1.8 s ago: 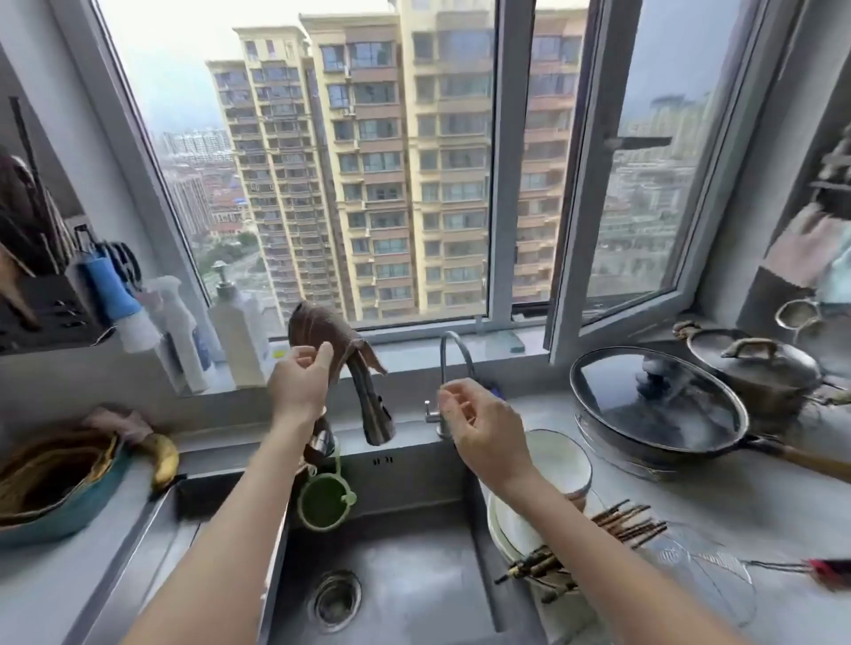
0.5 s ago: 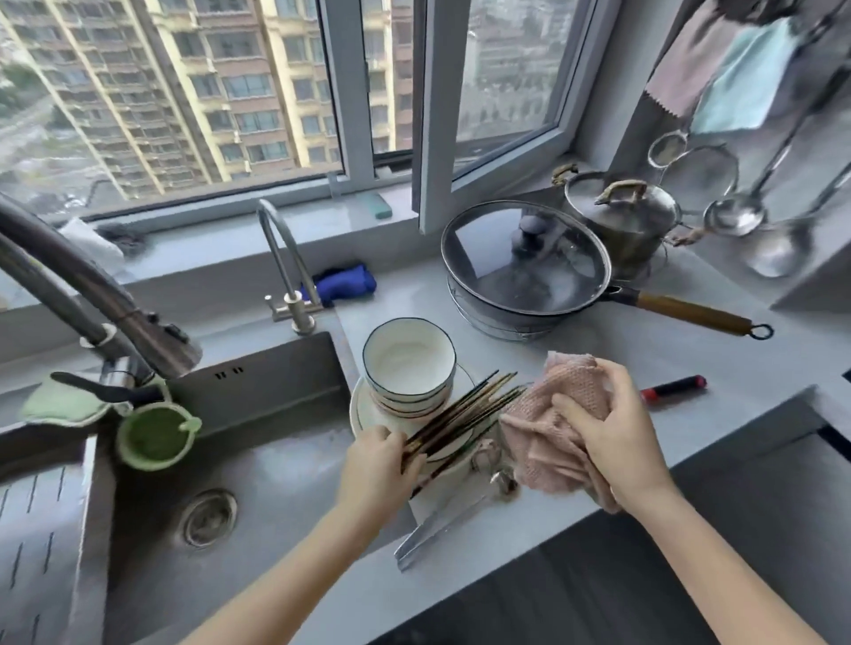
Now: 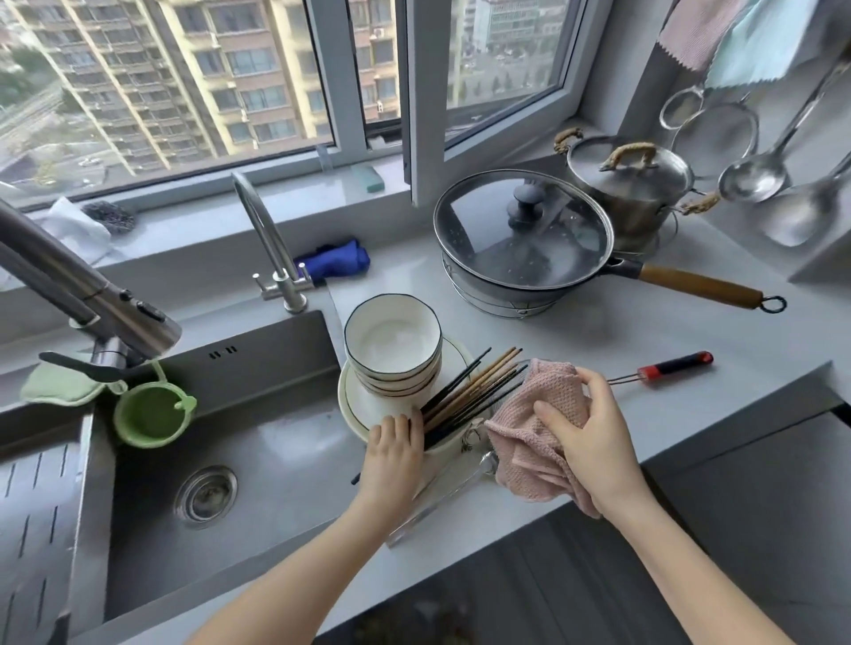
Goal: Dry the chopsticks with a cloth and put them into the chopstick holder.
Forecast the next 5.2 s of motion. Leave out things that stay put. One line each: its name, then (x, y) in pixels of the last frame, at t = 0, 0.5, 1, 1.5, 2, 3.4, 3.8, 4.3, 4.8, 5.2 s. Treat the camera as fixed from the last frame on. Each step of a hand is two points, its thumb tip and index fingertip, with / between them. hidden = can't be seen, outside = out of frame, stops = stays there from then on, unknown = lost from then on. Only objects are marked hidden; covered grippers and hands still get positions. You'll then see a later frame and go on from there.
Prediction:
pink cloth: (539, 432) (542, 440) (557, 408) (249, 447) (176, 467) (144, 475) (204, 402) (119, 469) (122, 489) (121, 514)
bundle of chopsticks: (455, 402) (463, 422) (456, 399) (96, 507) (59, 551) (86, 548) (20, 540) (76, 512) (91, 505) (88, 515)
left hand: (393, 487)/(399, 434) (395, 480)/(412, 438) (459, 403)/(466, 436) (194, 465)/(181, 521) (125, 495)/(132, 538) (134, 511)/(121, 538) (72, 506)/(49, 558) (103, 505)/(119, 523) (28, 446)/(74, 468) (125, 431)/(130, 443)
right hand: (534, 403)/(554, 371) (542, 406)/(554, 380) (590, 366)/(577, 357) (246, 404)/(260, 376) (149, 476)/(202, 426) (141, 470)/(145, 469) (195, 385)/(194, 395) (95, 469)/(114, 466) (100, 509)/(106, 494) (100, 535)/(100, 525)

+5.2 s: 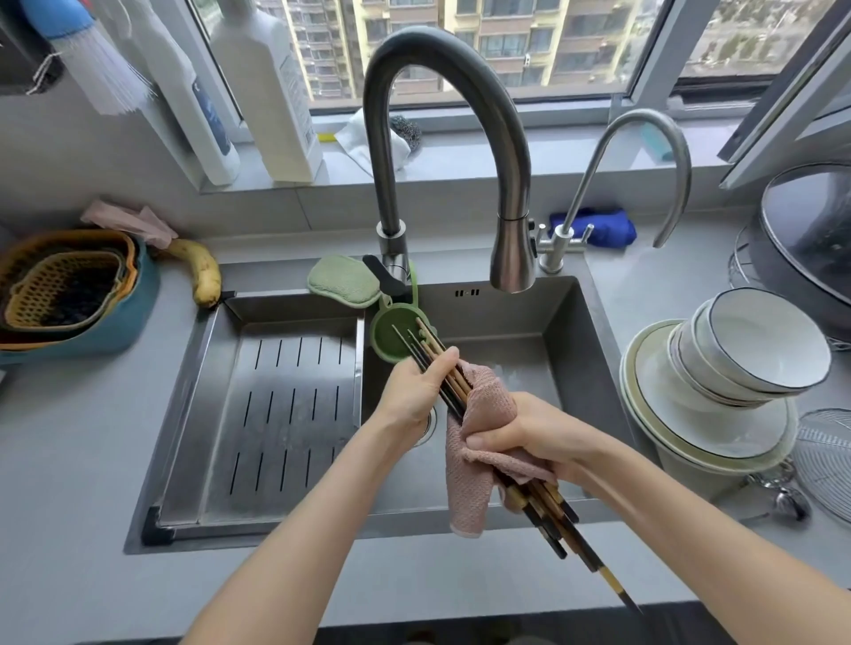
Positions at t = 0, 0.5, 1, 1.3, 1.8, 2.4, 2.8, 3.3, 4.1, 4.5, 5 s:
pink cloth: (484, 436) (496, 457) (540, 429) (540, 374) (555, 371) (518, 455) (511, 408) (462, 432) (439, 399) (430, 454) (413, 471)
bundle of chopsticks: (485, 432) (458, 412) (364, 372) (436, 469) (450, 453) (442, 420) (444, 411) (446, 416) (439, 433) (391, 400) (366, 363)
left hand: (457, 352)/(466, 366) (408, 330)/(426, 348) (324, 311)/(336, 333) (486, 395)/(478, 420) (490, 417)/(489, 423) (424, 348)/(437, 355) (435, 343)/(450, 339) (398, 315)/(411, 342) (407, 328)/(432, 341) (361, 319)/(379, 327) (382, 346)/(392, 362)
right hand: (467, 449)/(463, 440) (472, 466)/(464, 456) (518, 411)/(518, 420) (533, 349)/(533, 354) (572, 328)/(558, 334) (507, 455)/(507, 469) (498, 361)/(474, 405) (434, 417)/(442, 438) (399, 379)/(400, 409) (404, 472)/(406, 478) (376, 470)/(387, 510)

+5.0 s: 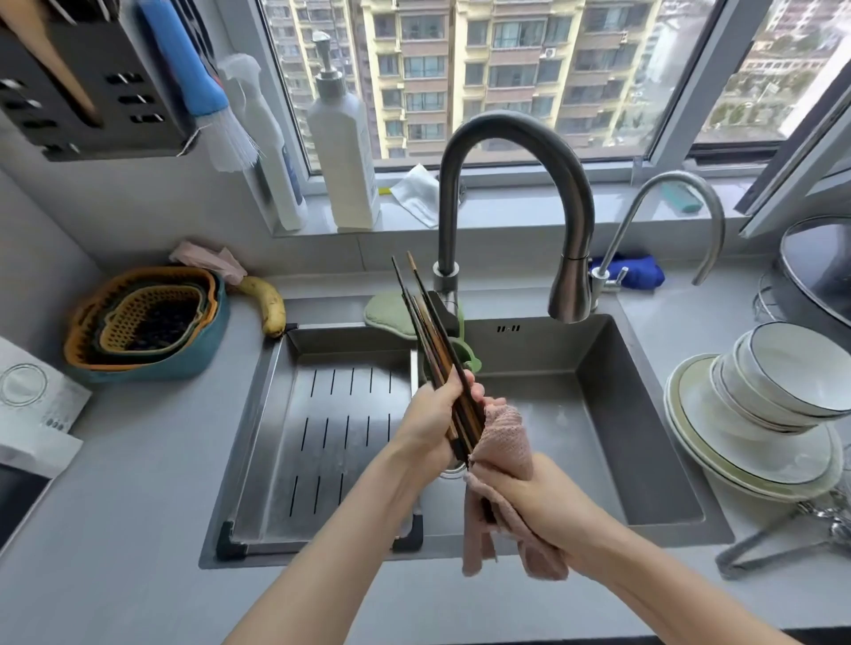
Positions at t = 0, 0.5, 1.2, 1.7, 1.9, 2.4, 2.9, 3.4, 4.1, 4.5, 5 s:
pink cloth: (503, 472) (553, 370) (414, 284) (263, 340) (272, 332) (182, 118) (136, 62) (166, 82) (176, 104) (173, 125) (185, 119)
bundle of chopsticks: (448, 379) (434, 380) (395, 415) (201, 254) (109, 218) outside outside outside outside outside outside
left hand: (460, 365)/(474, 378) (459, 372)/(469, 376) (424, 359)/(425, 377) (195, 231)/(209, 247) (80, 178)/(93, 202) outside outside outside outside outside outside
right hand: (468, 471)/(481, 507) (527, 351)/(510, 379) (396, 268)/(393, 285) (248, 358)/(237, 375) (269, 347)/(262, 352) (157, 153)/(192, 131) (132, 95)/(136, 65) (164, 104)/(162, 79) (182, 133)/(173, 106) (179, 153)/(176, 131) (188, 148)/(184, 119)

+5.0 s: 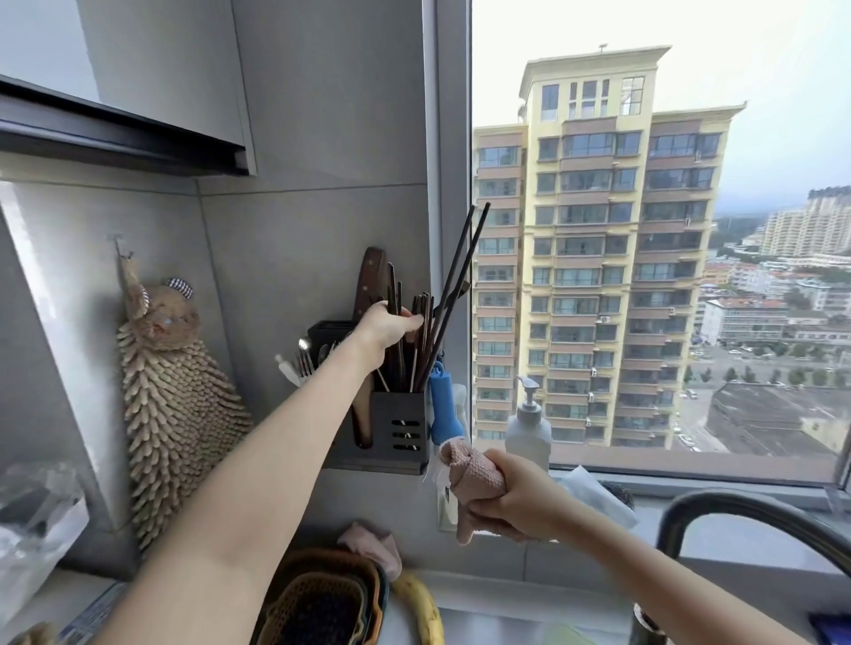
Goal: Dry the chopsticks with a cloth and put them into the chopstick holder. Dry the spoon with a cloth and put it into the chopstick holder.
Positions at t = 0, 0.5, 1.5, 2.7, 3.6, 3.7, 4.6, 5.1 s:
pink cloth: (472, 479) (528, 483) hidden hidden outside outside outside outside
left hand: (423, 324)/(414, 320) (419, 241)/(420, 229) outside outside outside outside outside outside
right hand: (469, 503)/(472, 480) (517, 517)/(518, 492) unknown

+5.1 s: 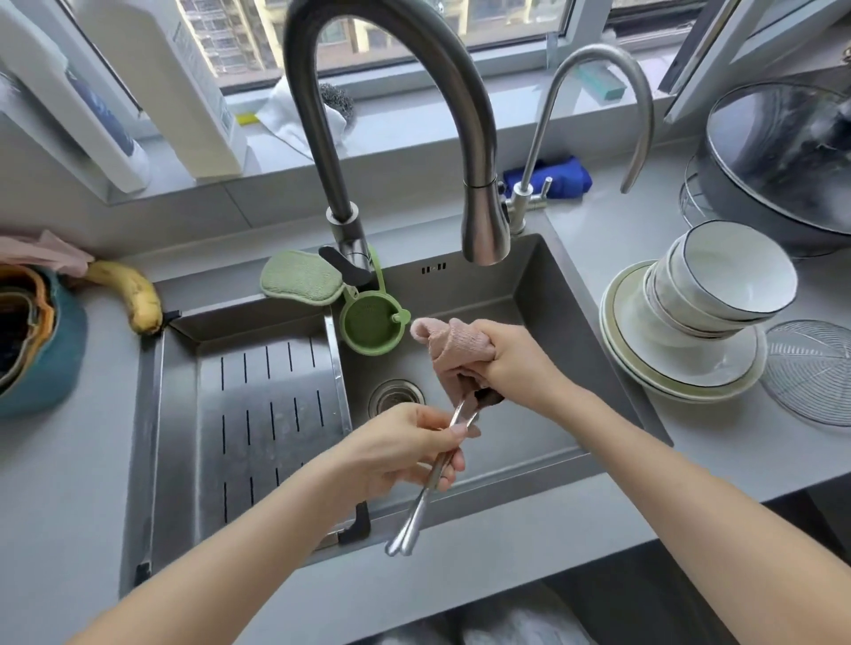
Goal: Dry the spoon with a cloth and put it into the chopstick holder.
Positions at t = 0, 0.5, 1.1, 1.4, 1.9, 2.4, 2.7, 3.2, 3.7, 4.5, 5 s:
pink cloth: (455, 348) (453, 351) (437, 366) (430, 367) (446, 391) (452, 384) (349, 329) outside outside outside outside
pair of metal spoons: (441, 459) (426, 407) (445, 412) (450, 413) (383, 370) (311, 361) outside hidden hidden hidden hidden
left hand: (466, 429)/(477, 441) (446, 393)/(462, 403) (410, 314)/(405, 319) (404, 315)/(397, 329) (372, 311)/(371, 335) (233, 285)/(245, 309) outside unknown
right hand: (462, 356)/(466, 359) (429, 349)/(414, 369) (421, 374)/(419, 380) (412, 377)/(414, 388) (423, 400)/(419, 404) (432, 397)/(432, 406) (314, 339)/(320, 316) outside unknown

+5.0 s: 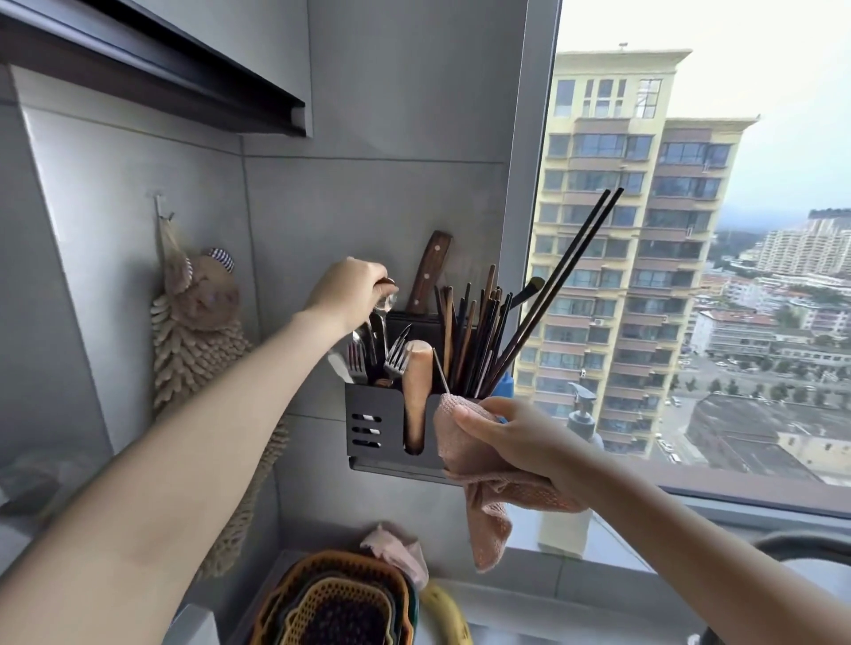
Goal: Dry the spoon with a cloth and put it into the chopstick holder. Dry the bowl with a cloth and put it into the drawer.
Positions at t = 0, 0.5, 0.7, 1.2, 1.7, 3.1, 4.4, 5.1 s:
pink cloth: (479, 465) (575, 563) outside hidden hidden outside outside outside
pair of metal spoons: (379, 326) (417, 359) (440, 380) hidden hidden hidden hidden hidden
left hand: (391, 287)/(375, 293) (432, 312)/(406, 301) (576, 467)/(553, 445) outside outside outside outside outside
right hand: (452, 401)/(454, 420) (554, 484)/(549, 506) (687, 637)/outside unknown

